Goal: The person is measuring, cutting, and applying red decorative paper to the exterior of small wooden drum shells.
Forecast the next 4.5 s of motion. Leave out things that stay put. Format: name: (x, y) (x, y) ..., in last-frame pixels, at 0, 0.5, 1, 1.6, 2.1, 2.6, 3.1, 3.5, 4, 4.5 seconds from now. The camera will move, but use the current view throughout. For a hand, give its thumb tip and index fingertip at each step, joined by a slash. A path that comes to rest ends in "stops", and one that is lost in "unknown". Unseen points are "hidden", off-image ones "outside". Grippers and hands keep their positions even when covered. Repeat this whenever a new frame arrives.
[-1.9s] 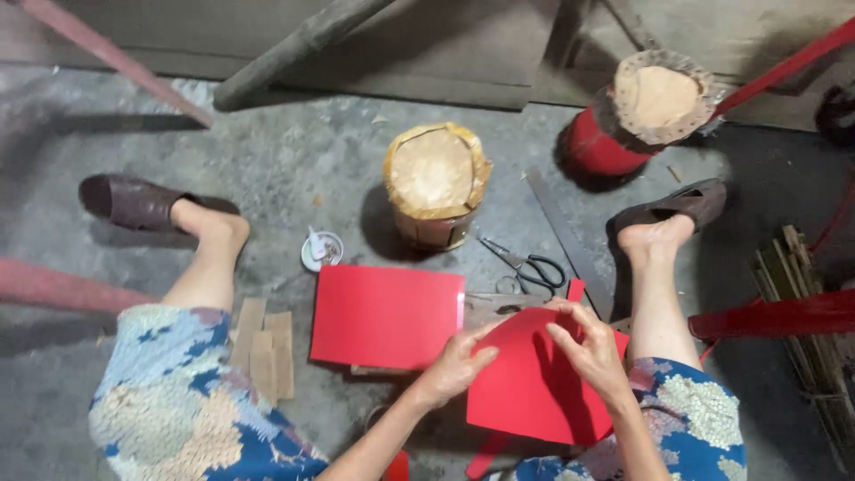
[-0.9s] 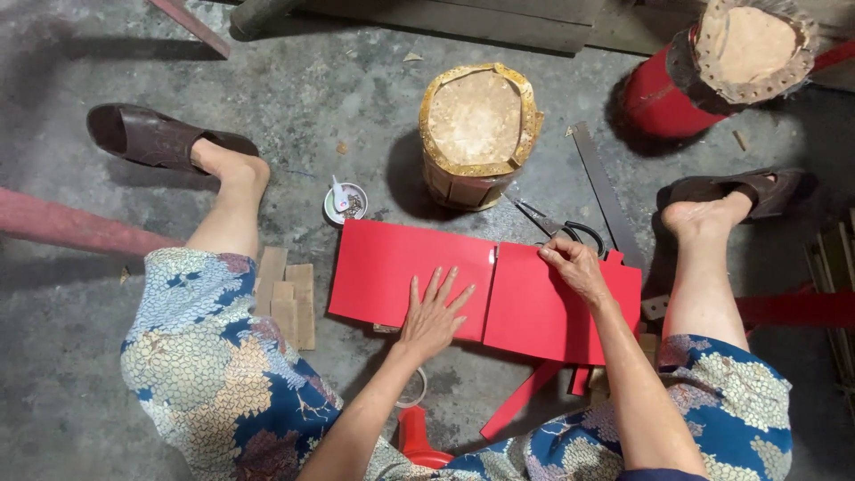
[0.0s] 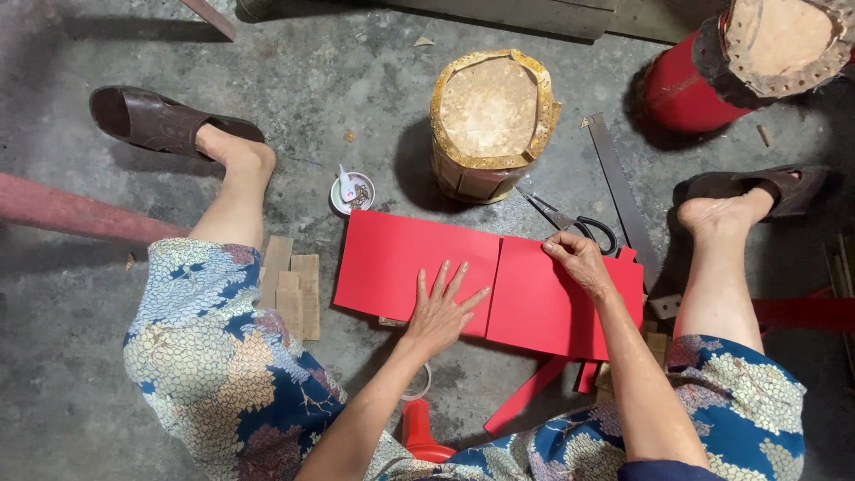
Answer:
left hand: (471, 312)/(485, 287) (471, 312)/(488, 289) (471, 313)/(490, 292) (470, 313)/(492, 294) (469, 311)/(488, 292) (472, 310)/(492, 289) (482, 305)/(493, 276) (492, 291)/(499, 260) (496, 252)/(488, 231) (498, 249)/(490, 246)
right hand: (545, 246)/(545, 252) (541, 247)/(543, 253) (541, 247)/(543, 252) (540, 247)/(541, 252) (501, 296)/(498, 277) (507, 333)/(489, 307) (497, 350)/(490, 319) (496, 352)/(490, 321) (493, 355)/(488, 322) (528, 345)/(525, 318)

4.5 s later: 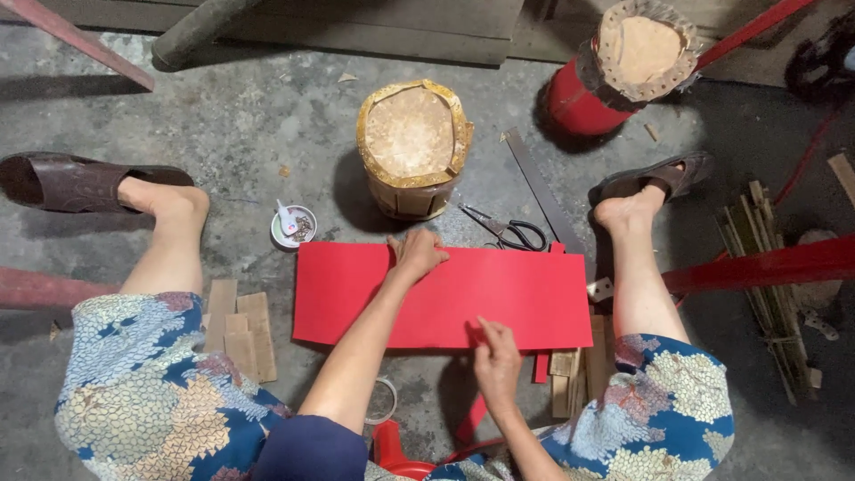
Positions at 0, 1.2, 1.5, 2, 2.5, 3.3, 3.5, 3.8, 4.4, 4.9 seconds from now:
red paper sheet: (512, 298) (525, 308) (521, 310) (526, 309) (522, 308) (509, 294) (518, 297) (532, 287) (585, 254) (527, 242)
red paper sheet: (365, 294) (370, 318) (365, 321) (371, 317) (368, 317) (361, 302) (369, 297) (379, 287) (595, 83) (533, 93)
left hand: (445, 257)/(438, 255) (459, 320)/(462, 284) (458, 307)/(451, 269) (465, 301)/(460, 263) (462, 319)/(460, 280) (422, 340)/(447, 318) (426, 328)/(443, 306) (439, 300)/(448, 275) (317, 200)/(319, 197) (345, 132)/(360, 139)
right hand: (482, 345)/(476, 320) (451, 355)/(450, 362) (449, 358)/(445, 365) (451, 355)/(449, 364) (453, 354)/(448, 360) (449, 354)/(444, 352) (451, 344)/(460, 323) (464, 291)/(457, 280) (639, 179)/(654, 178) (524, 151)/(529, 150)

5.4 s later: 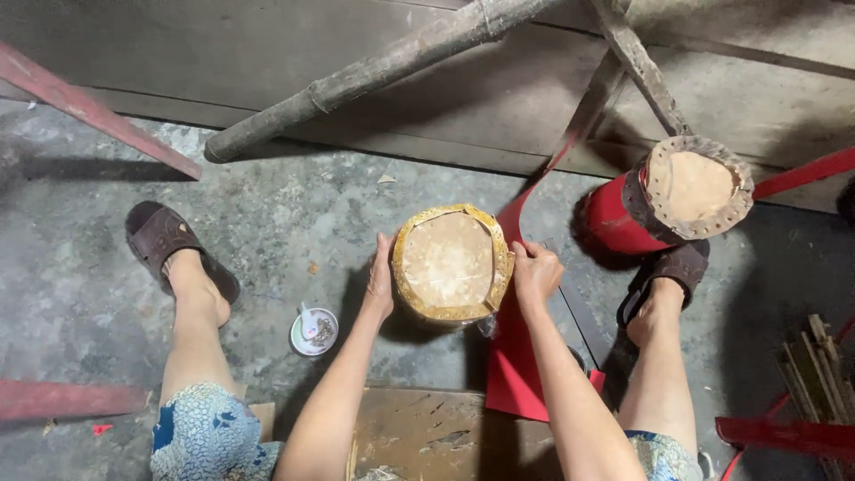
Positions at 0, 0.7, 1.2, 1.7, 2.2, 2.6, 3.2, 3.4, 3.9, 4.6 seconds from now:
red paper sheet: (514, 361) (516, 364) (567, 396) (563, 420) (547, 467) (556, 480) (692, 424) (662, 407) (592, 435) (566, 420)
red paper sheet: (537, 184) (521, 188) (483, 193) (444, 260) (516, 254) (508, 267) (461, 288) (450, 299) (411, 321) (380, 375)
small wooden drum with gold rim: (452, 266) (451, 268) (463, 353) (460, 414) (462, 441) (465, 445) (457, 416) stops
left hand: (379, 228)/(405, 225) (388, 241)/(401, 240) (374, 323)/(391, 314) (365, 401)/(387, 379) (386, 401)/(409, 371) (400, 416)/(414, 370) (392, 282)/(427, 231) (405, 286)/(418, 256) (383, 308)/(387, 302) (371, 382)/(380, 375)
right hand: (515, 245)/(521, 246) (510, 236)/(514, 232) (524, 298)/(526, 293) (538, 353)/(538, 343) (526, 349)/(527, 341) (525, 352)/(526, 346) (547, 350)/(543, 348) (550, 352)/(545, 350) (550, 371)/(542, 362) (586, 445)/(583, 441)

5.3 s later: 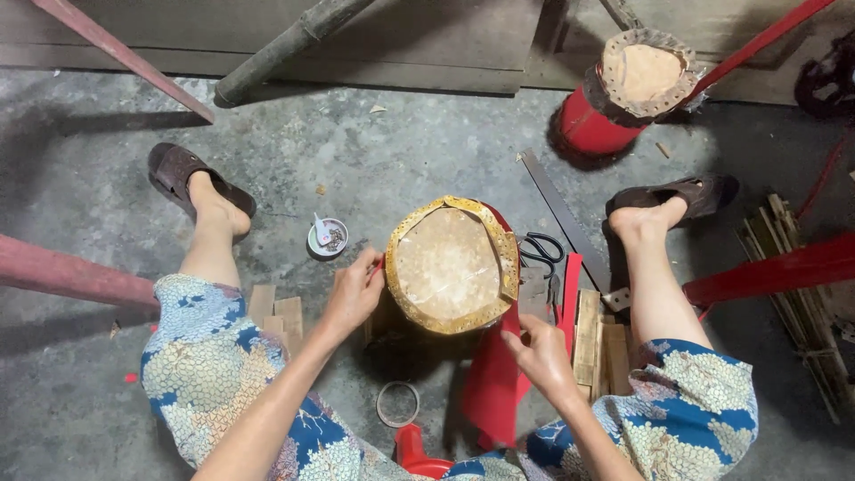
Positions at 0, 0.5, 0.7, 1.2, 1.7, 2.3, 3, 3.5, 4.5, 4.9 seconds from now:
red paper sheet: (496, 374) (471, 373) (482, 371) (488, 372) (507, 368) (496, 374) (491, 374) (481, 378) (492, 383) (497, 380)
red paper sheet: (497, 216) (498, 219) (497, 215) (496, 214) (499, 207) (489, 211) (473, 212) (470, 211) (559, 207) (570, 207)
left hand: (382, 271)/(386, 263) (431, 330)/(388, 247) (444, 327)/(390, 249) (471, 336)/(388, 259) (457, 332)/(387, 262) (393, 298)/(387, 260) (388, 288)/(389, 277) (390, 296)/(391, 292) (469, 345)/(412, 285) (471, 341)/(415, 286)
right hand: (508, 337)/(509, 322) (490, 328)/(491, 319) (497, 319)/(494, 320) (490, 339)/(495, 310) (509, 347)/(511, 312) (504, 351)/(510, 315) (502, 353)/(505, 322) (494, 358)/(501, 325) (496, 356)/(502, 309) (498, 359)/(498, 315)

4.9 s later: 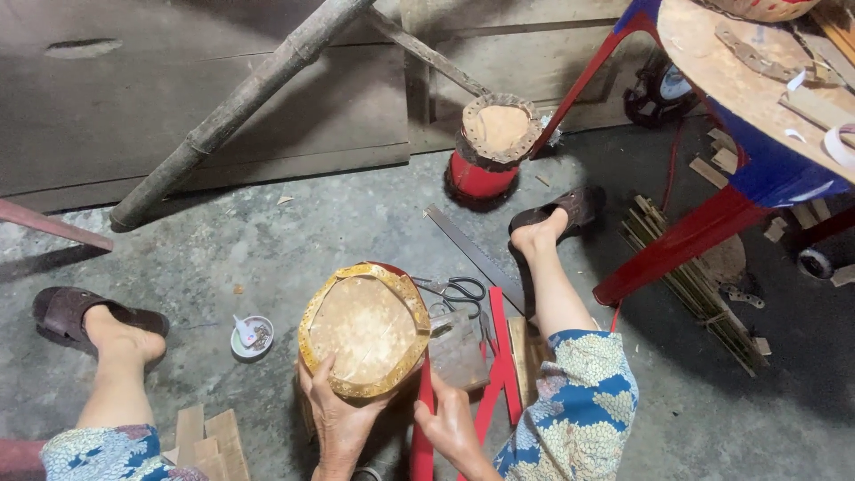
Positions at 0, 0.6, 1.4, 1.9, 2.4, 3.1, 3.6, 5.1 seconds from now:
red paper sheet: (422, 430) (447, 413) (462, 386) (462, 386) (455, 370) (446, 353) (444, 343) (444, 378)
red paper sheet: (390, 267) (284, 336) (284, 336) (284, 336) (284, 336) (284, 336) (346, 234) (395, 250)
left hand: (398, 396)/(328, 356) (302, 380)/(278, 348) (256, 336)/(251, 328) (299, 357)/(305, 324) (297, 325)/(297, 309) (312, 266)/(305, 217) (295, 253)/(301, 232) (300, 345)/(299, 340)
right hand: (424, 408)/(418, 364) (446, 396)/(452, 358) (489, 414)/(484, 376) (525, 396)/(515, 370) (438, 423)/(458, 347) (452, 422)/(443, 391) (456, 424)/(457, 389) (449, 437)/(448, 415)

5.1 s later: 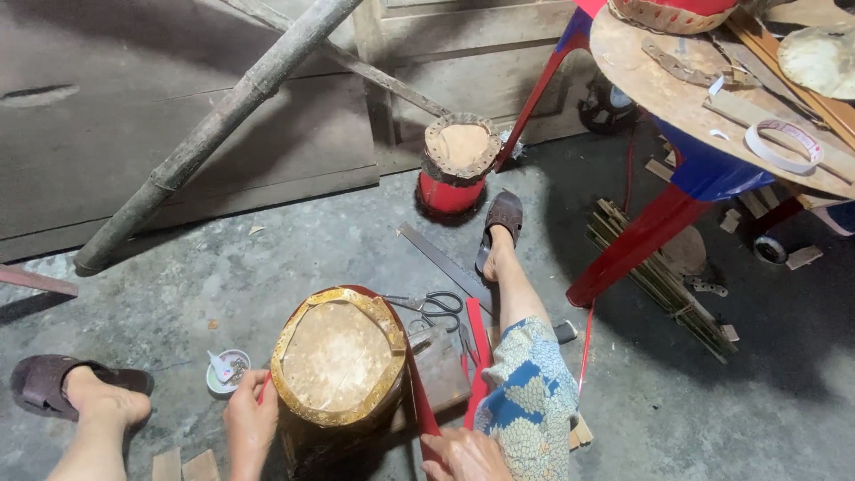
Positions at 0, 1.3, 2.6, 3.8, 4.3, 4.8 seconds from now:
red paper sheet: (422, 404) (419, 413) (416, 415) (409, 431) (409, 431) (404, 440)
left hand: (272, 384)/(271, 380) (276, 391)/(275, 385) (301, 389)/(272, 374) (299, 390)/(282, 376) stops
right hand: (430, 464)/(428, 441) (419, 469)/(419, 443) (423, 475)/(413, 446) (420, 473)/(403, 453) (419, 471)/(402, 452) (411, 474)/(396, 456)

